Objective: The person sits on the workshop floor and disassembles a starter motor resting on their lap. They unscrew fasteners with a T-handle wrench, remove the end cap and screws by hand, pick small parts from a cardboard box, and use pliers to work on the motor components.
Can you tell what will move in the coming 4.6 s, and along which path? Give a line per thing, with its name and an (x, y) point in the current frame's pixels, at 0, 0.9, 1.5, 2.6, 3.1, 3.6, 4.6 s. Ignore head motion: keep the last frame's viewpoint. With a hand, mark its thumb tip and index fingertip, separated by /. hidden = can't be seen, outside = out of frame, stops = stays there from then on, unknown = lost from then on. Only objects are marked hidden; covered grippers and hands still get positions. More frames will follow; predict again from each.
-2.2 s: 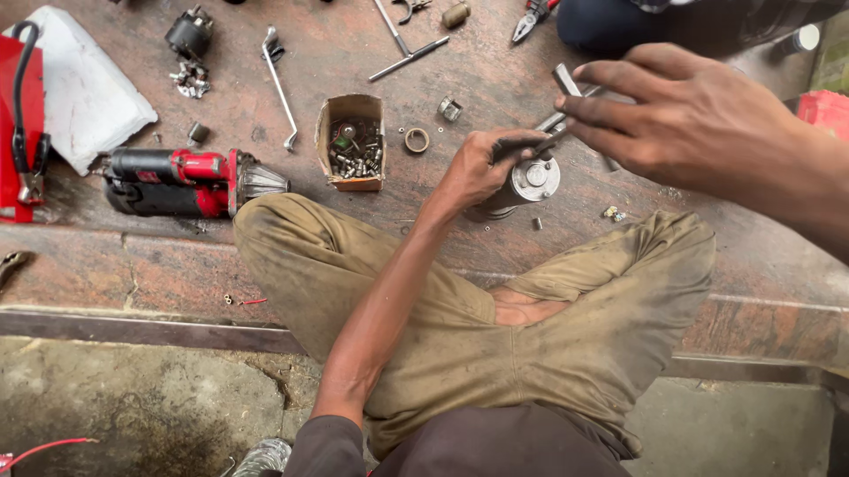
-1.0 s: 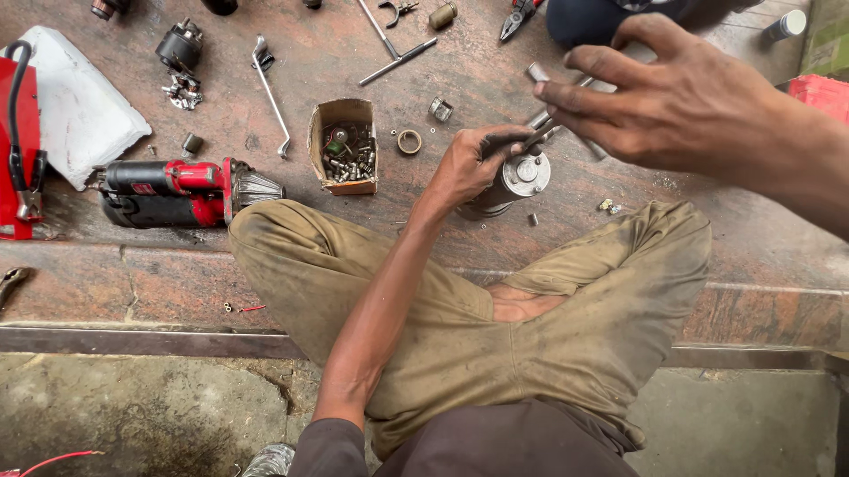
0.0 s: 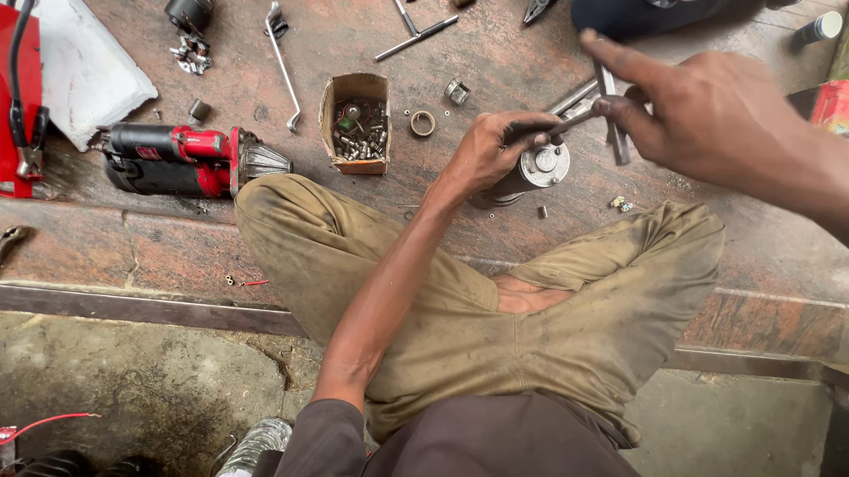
steel T-handle socket wrench: (586, 117) (574, 116) (558, 124) (564, 120) (563, 122) (577, 105) (584, 165)
left hand: (543, 142)/(559, 121) (537, 139)/(555, 119) (517, 142)/(537, 125) (526, 145)/(543, 127) (526, 143)/(549, 123) (540, 135)/(555, 112) (553, 183)/(566, 162)
right hand: (622, 119)/(602, 54) (621, 108)/(587, 83) (603, 117)/(590, 98) (602, 120)/(558, 74) (587, 127)/(602, 107) (603, 109)/(618, 83) (630, 173)/(604, 136)

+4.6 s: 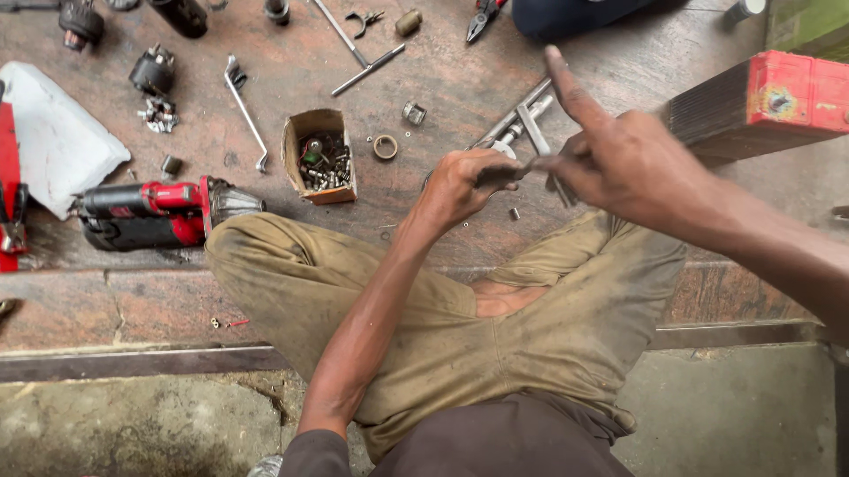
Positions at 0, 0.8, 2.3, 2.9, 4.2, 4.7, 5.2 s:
steel T-handle socket wrench: (533, 164) (541, 159) (499, 160) (502, 171) (534, 170) (522, 165) (512, 172)
left hand: (511, 184)/(519, 163) (511, 179)/(522, 162) (493, 188)/(509, 177) (493, 186)/(514, 177) (497, 186)/(522, 174) (492, 184)/(524, 172) (489, 182)/(513, 179)
right hand: (573, 165)/(543, 134) (584, 160)/(539, 139) (531, 176)/(510, 134) (537, 176)/(546, 170) (534, 169)/(532, 145) (540, 177)/(540, 154) (574, 197)/(552, 179)

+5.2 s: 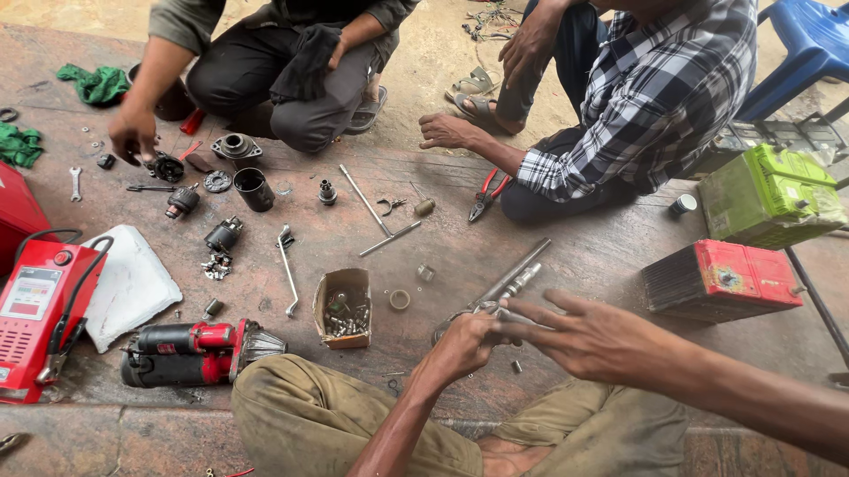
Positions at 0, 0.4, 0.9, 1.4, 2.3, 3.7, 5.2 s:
steel T-handle socket wrench: (511, 327) (509, 324) (537, 340) (536, 346) (574, 357) (547, 351) (534, 331)
black starter motor with silver end cap: (475, 323) (475, 323) (487, 329) (494, 332) (500, 336) (494, 333) (486, 328)
left hand: (491, 335)/(512, 333) (505, 341)/(515, 328) (489, 351)/(485, 300) (497, 365)/(491, 304) (499, 371)/(498, 307) (489, 364)/(494, 302) (516, 342)/(524, 331)
right hand: (567, 353)/(546, 335) (549, 341)/(514, 324) (558, 351)/(526, 334) (573, 359)/(534, 341) (568, 371)/(557, 344) (586, 365)/(559, 346) (560, 326)/(542, 320)

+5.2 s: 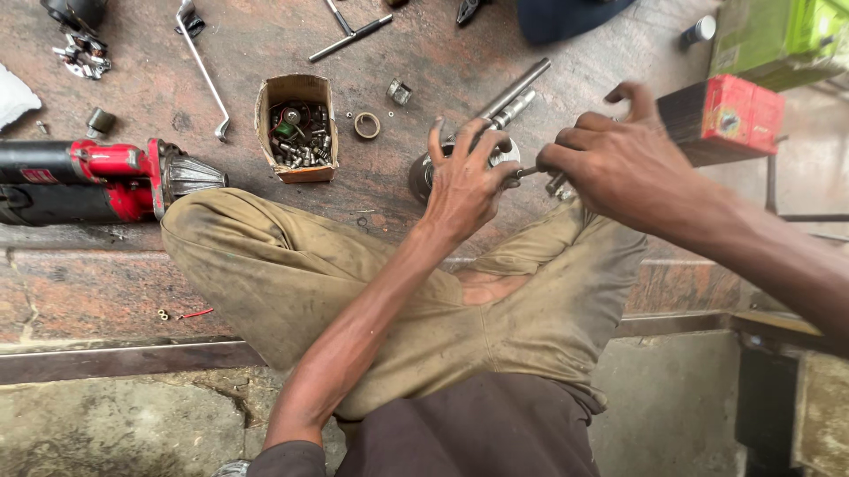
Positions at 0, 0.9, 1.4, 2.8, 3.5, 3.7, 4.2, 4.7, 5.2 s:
steel T-handle socket wrench: (533, 170) (529, 177) (538, 183) (539, 137) (520, 121) (514, 121) (524, 136) (510, 96) (506, 109)
left hand: (506, 181)/(518, 170) (519, 194)/(511, 168) (489, 202)/(486, 138) (501, 152)/(521, 139) (481, 144)/(489, 120) (479, 145)/(490, 119) (501, 197)/(490, 116) (506, 183)/(484, 117) (476, 136)/(489, 114)
right hand: (570, 165)/(552, 157) (598, 168)/(534, 171) (588, 184)/(565, 171) (578, 148)/(550, 134) (570, 119)/(527, 107) (567, 124)/(525, 109) (548, 112)/(518, 99) (527, 105)/(534, 87) (532, 115)/(524, 95)

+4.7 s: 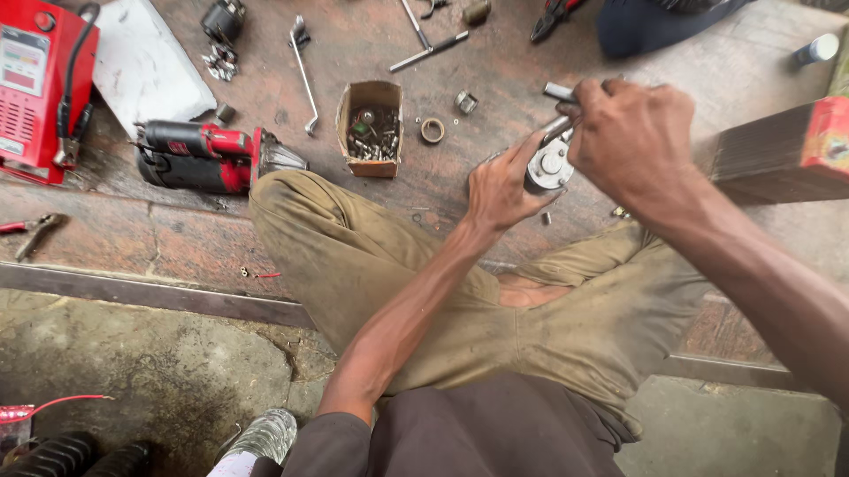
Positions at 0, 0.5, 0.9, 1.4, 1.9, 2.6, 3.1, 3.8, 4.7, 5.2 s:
steel T-handle socket wrench: (568, 106) (563, 120) (567, 125) (562, 131) (549, 141) (536, 136) (570, 121) (571, 174) (575, 189) (575, 187)
left hand: (560, 194)/(543, 127) (533, 145)/(548, 124) (543, 155)/(534, 134) (526, 219)/(531, 142) (530, 206)/(532, 146) (532, 192)/(523, 129) (531, 160)/(543, 138) (548, 192)/(557, 171) (521, 205)/(531, 144) (528, 206)/(527, 147)
right hand: (583, 115)/(593, 99) (585, 124)/(580, 105) (605, 141)/(586, 130) (581, 139)/(570, 134) (580, 150)/(576, 146) (557, 142)/(546, 127) (601, 141)/(577, 134) (620, 206)/(595, 190) (607, 200)/(601, 195) (598, 193)/(588, 189)

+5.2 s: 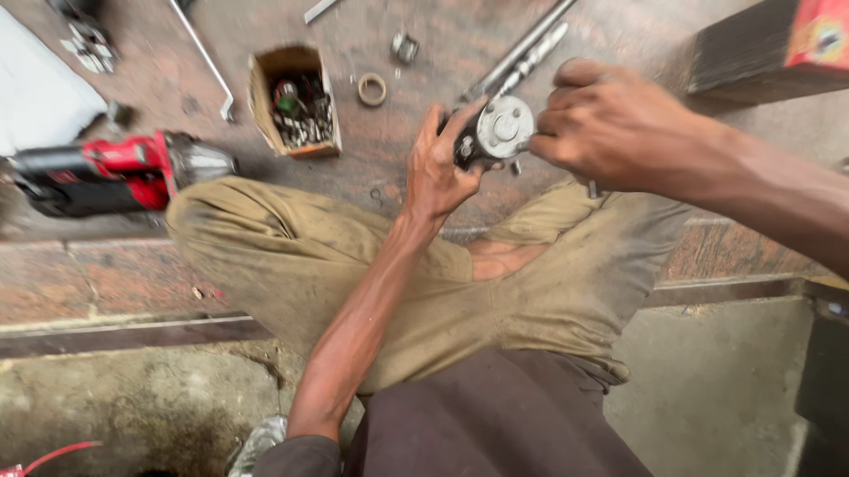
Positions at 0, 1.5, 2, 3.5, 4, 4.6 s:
steel T-handle socket wrench: (537, 143) (517, 87) (496, 88) (527, 73) (540, 124) (549, 156)
left hand: (491, 166)/(479, 100) (490, 123)/(495, 93) (493, 167)/(487, 100) (485, 95)/(498, 69) (562, 159)/(583, 128) (271, 102)/(239, 76)
right hand: (564, 147)/(552, 144) (567, 116)/(520, 92) (531, 109)/(526, 100) (560, 87)/(529, 67) (559, 129)/(547, 120) (555, 140)/(554, 152)

